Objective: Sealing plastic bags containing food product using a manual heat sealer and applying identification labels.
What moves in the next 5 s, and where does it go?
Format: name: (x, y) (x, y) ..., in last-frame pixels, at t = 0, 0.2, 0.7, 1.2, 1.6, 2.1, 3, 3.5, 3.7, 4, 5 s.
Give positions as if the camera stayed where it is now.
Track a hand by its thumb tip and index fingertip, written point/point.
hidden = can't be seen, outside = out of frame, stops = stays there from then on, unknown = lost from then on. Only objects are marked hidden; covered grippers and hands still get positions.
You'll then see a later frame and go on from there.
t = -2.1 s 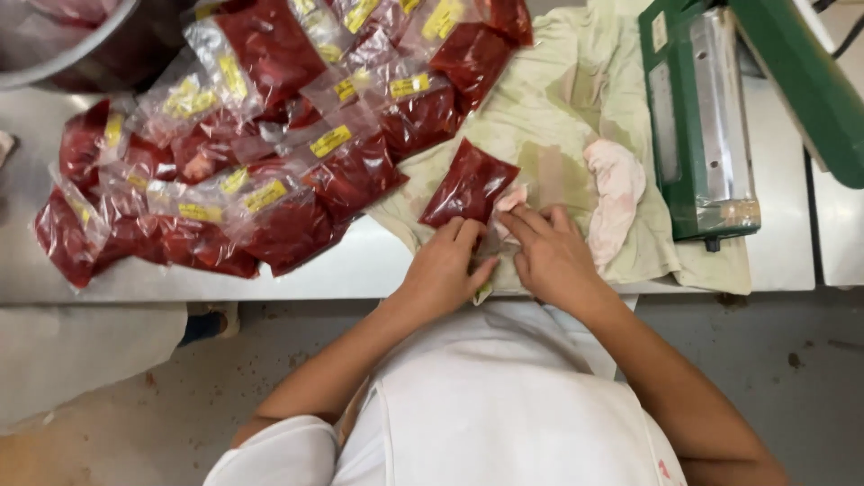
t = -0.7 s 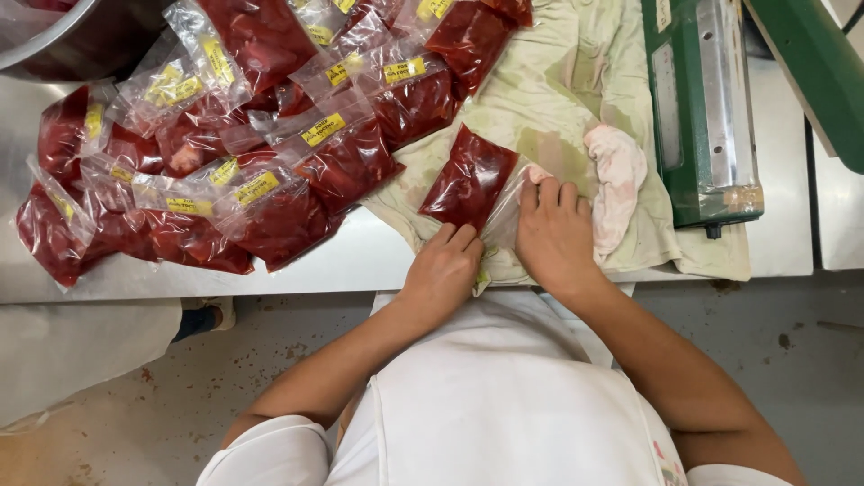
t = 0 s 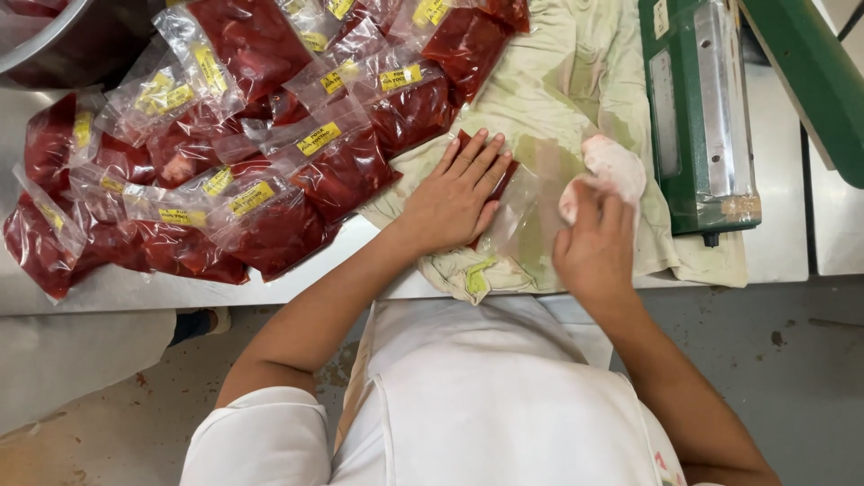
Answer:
clear bag of red meat: (491, 193) (491, 195) (477, 191) (639, 255) (688, 102) (682, 100) (683, 100) (598, 136) (481, 189) (475, 181) (484, 190)
green heat sealer lever: (814, 78) (814, 78) (814, 78) (814, 78) (814, 78) (755, 59) (755, 52) outside (829, 66) stops
left hand: (497, 203)/(510, 154) (497, 202)/(511, 153) (464, 169)/(437, 116) (606, 240)/(620, 220) (669, 103)/(662, 88) (668, 101)/(661, 82) (658, 99)/(653, 95) (593, 119)/(598, 104) (477, 182)/(458, 130) (483, 231)/(487, 209) (501, 245)/(497, 242)
right hand: (573, 226)/(582, 182) (581, 171)/(609, 126) (512, 168)/(517, 171) (737, 215)/(740, 218) outside (792, 129)/(800, 83) (792, 140)/(790, 99) outside outside outside (545, 237)/(553, 235)

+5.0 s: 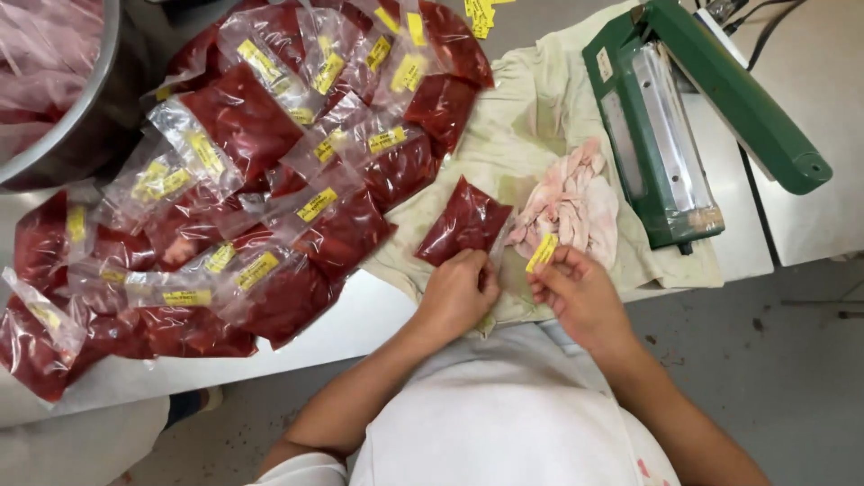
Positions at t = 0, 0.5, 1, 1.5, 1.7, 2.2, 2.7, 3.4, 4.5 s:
clear bag of red meat: (468, 229) (473, 226) (471, 226) (469, 227) (470, 228) (480, 220) (605, 251) (630, 139) (624, 139)
small yellow label: (543, 252) (512, 248) (508, 250) (506, 245) (504, 242) (494, 205) (650, 247) (668, 114) (662, 117)
green heat sealer lever: (740, 92) (740, 92) (740, 92) (740, 92) (740, 92) (740, 92) (740, 92) (704, 86) (692, 89)
left hand: (492, 277)/(488, 275) (481, 265)/(476, 270) (486, 268)/(480, 275) (491, 269)/(482, 273) (494, 274)/(487, 274) (457, 224)/(438, 193) (588, 252)/(585, 233) (621, 132)/(611, 129) (608, 140)/(604, 136)
right hand: (532, 265)/(539, 262) (505, 260)/(517, 264) (511, 239)/(511, 246) (511, 242)/(507, 251) (505, 235)/(503, 251) (497, 232)/(496, 238) (672, 212)/(668, 226) (750, 105)/(745, 87) (734, 150)/(723, 118)

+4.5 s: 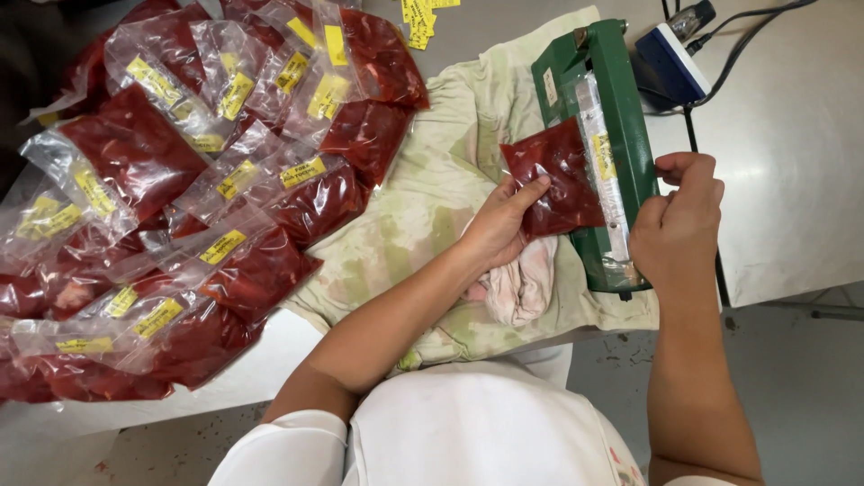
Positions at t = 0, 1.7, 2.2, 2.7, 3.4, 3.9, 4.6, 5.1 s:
clear bag of red meat: (564, 177) (800, 174) hidden hidden hidden hidden (787, 190) (787, 190)
clear bag of red meat: hidden hidden outside outside (369, 316) (373, 299) (382, 282) (386, 289)
small yellow label: (603, 157) hidden hidden hidden hidden hidden (766, 192) (766, 192)
green heat sealer lever: (629, 135) (667, 152) stops
left hand: (545, 179)/(545, 171) (349, 334)/(367, 296) (48, 415)/(19, 442) outside (346, 317)/(343, 304) (327, 291)/(335, 281) (339, 271)/(348, 269) (342, 281)/(349, 279)
right hand: (669, 207)/(661, 170) (772, 171)/(785, 152) unknown

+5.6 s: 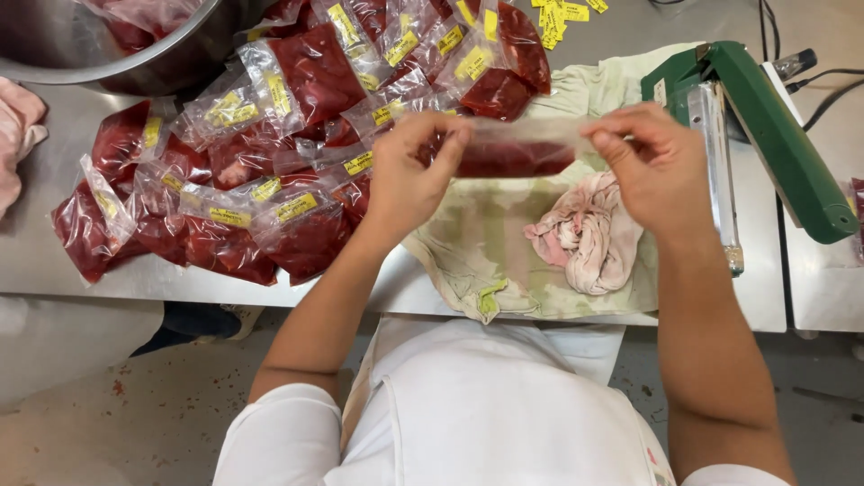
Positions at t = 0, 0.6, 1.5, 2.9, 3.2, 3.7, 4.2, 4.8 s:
clear bag of red meat: (513, 151) (538, 207) (668, 272) (686, 155) (689, 166) (684, 162) (678, 161) (675, 161)
green heat sealer lever: (783, 140) (783, 140) (783, 140) (783, 140) (783, 140) (744, 138) (724, 136) (728, 134)
left hand: (463, 133)/(470, 133) (515, 182)/(524, 184) (645, 250)/(645, 235) (706, 152)/(648, 144) (695, 153)/(650, 148) (701, 154)/(655, 146) (682, 142)/(658, 150) (686, 148)/(657, 153)
right hand: (591, 137)/(585, 130) (587, 223)/(594, 172) (743, 268)/(740, 276) (758, 178)/(749, 181) (766, 192)/(758, 198) (782, 187)/(789, 153) (755, 206)/(766, 174) (768, 198)/(768, 170)

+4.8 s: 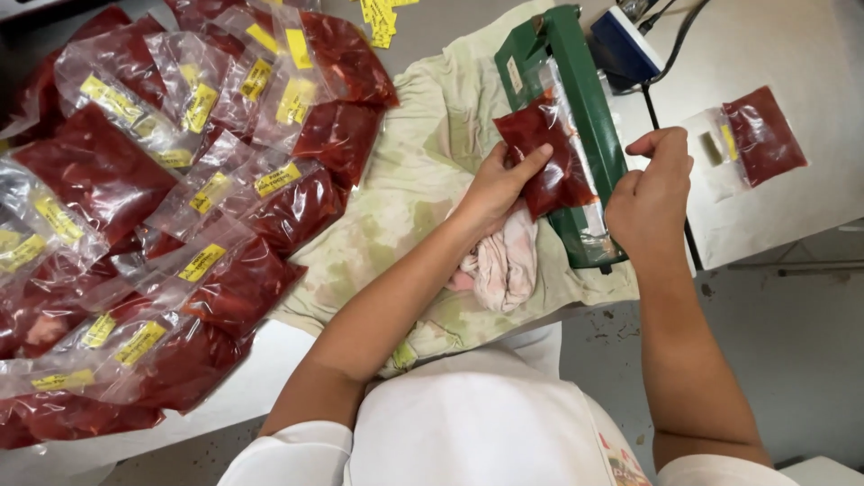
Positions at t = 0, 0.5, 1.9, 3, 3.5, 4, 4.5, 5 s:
clear bag of red meat: (548, 158) (531, 161) (565, 172) (551, 154) (552, 151) (542, 155) (387, 267) (397, 263)
green heat sealer lever: (591, 119) (620, 130) (628, 118) (593, 116) (592, 115) (620, 112) stops
left hand: (556, 140)/(535, 139) (526, 142)/(533, 138) (556, 160)/(545, 151) (541, 138)/(535, 143) (535, 140)/(534, 141) (527, 139)/(523, 122) (375, 265)/(353, 233) (400, 279)/(401, 232)
right hand: (646, 177)/(639, 150) (631, 196)/(655, 128) (628, 131)/(614, 133) (647, 184)/(635, 156) (648, 187)/(635, 157) (691, 134)/(699, 94) (440, 260)/(438, 265) (448, 253)/(443, 273)

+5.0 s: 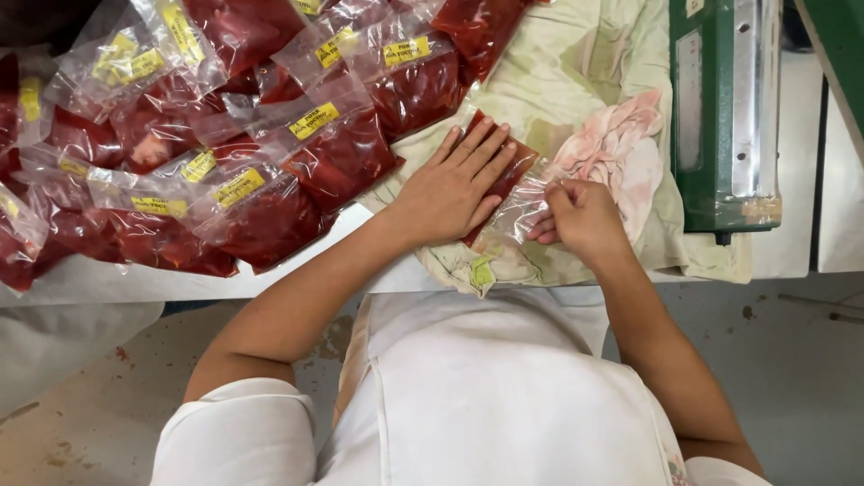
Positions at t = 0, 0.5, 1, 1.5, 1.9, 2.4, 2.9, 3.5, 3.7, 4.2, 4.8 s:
clear bag of red meat: (497, 182) (496, 180) (494, 182) (496, 171) (480, 181) stops
pink-stained white rag: (610, 159) (610, 159) (610, 159) (600, 173) (568, 172) (553, 238) (563, 205) (575, 232) (578, 238) (597, 241) (593, 269)
left hand: (498, 198)/(515, 147) (499, 201)/(515, 148) (501, 203)/(515, 154) (495, 220)/(506, 191) (475, 275)/(487, 256) (473, 273)/(480, 259) (460, 256)/(481, 235) (477, 259)/(485, 246) (501, 264)/(491, 261) (493, 244)/(491, 241) (489, 231)/(480, 232)
right hand: (552, 185)/(539, 205) (552, 186)/(541, 209) (551, 190)/(537, 214) (603, 165)/(606, 139) (556, 184)/(566, 157) (504, 256)/(487, 219) (557, 204)/(553, 170) (583, 240)/(559, 226) (528, 230)/(509, 203) (604, 225)/(584, 205) (528, 262)/(506, 243)

